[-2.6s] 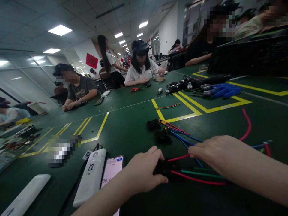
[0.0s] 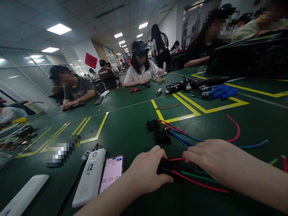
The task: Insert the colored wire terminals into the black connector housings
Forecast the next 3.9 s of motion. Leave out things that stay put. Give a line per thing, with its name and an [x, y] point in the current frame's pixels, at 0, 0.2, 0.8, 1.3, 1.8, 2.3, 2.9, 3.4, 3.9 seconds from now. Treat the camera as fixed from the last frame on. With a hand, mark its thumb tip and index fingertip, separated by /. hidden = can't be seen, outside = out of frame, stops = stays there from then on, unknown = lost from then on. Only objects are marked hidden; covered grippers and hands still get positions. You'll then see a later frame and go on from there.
red wire: [181, 159] [177, 159] [181, 159] [185, 165] [180, 159] [181, 160] [179, 160] [184, 151] [181, 154]
right hand: [196, 158]/[188, 166] [188, 156]/[182, 162] [196, 158]/[187, 165] [198, 164]/[193, 172] [194, 156]/[186, 164] [194, 157]/[189, 165] [192, 155]/[187, 166] [195, 150]/[186, 156] [188, 151]/[176, 155]

